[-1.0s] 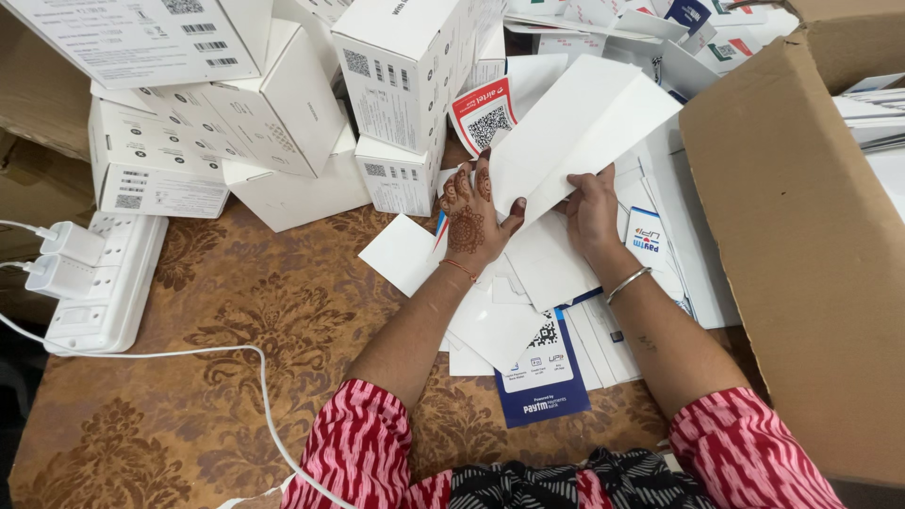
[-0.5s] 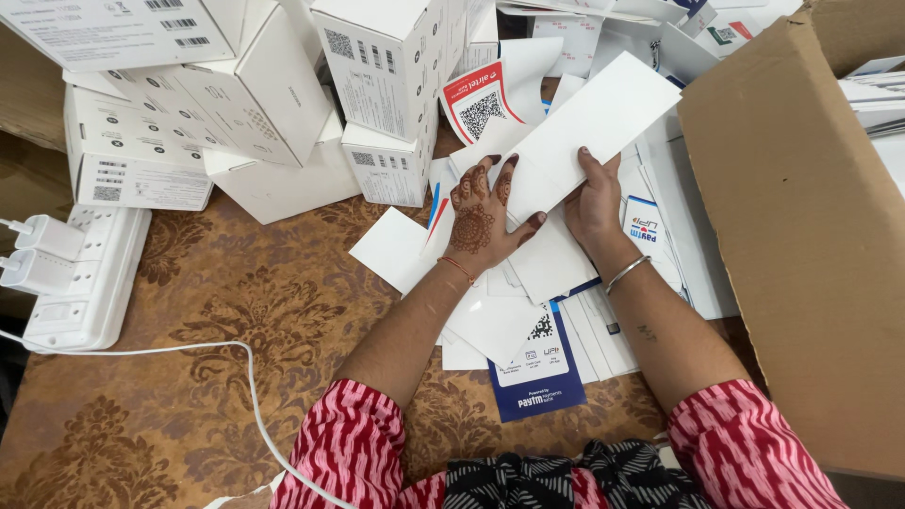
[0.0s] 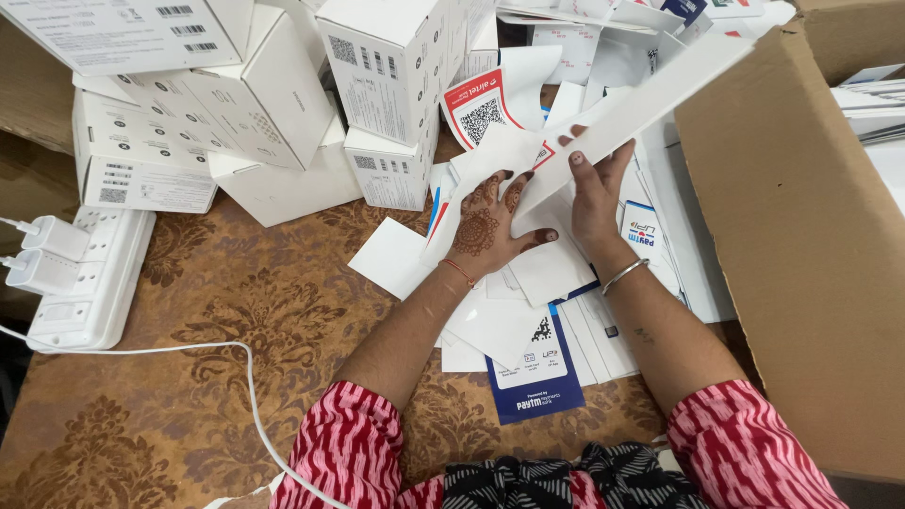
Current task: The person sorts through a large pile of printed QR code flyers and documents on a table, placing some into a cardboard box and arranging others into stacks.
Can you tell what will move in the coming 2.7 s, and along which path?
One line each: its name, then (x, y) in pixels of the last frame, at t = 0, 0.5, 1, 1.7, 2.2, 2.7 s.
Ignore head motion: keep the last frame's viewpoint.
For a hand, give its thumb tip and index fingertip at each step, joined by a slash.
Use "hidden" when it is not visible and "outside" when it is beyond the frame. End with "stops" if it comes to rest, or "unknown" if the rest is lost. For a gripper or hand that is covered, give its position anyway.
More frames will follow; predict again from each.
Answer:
bunch of long white paper strips: (643, 110) (647, 120) (561, 129) (544, 107) (595, 111) (664, 169)
white backing paper sheet: (478, 191) (489, 182) (530, 122) hidden hidden hidden
left hand: (557, 239)/(526, 172) (517, 223)/(466, 163) (533, 183)/(480, 121) (520, 205)/(506, 118) (529, 199)/(520, 130) (497, 171)/(472, 161)
right hand: (573, 161)/(613, 123) (566, 154)/(636, 122) (548, 176)/(568, 132) (511, 225)/(543, 141) (523, 208)/(572, 140) (579, 199)/(602, 159)

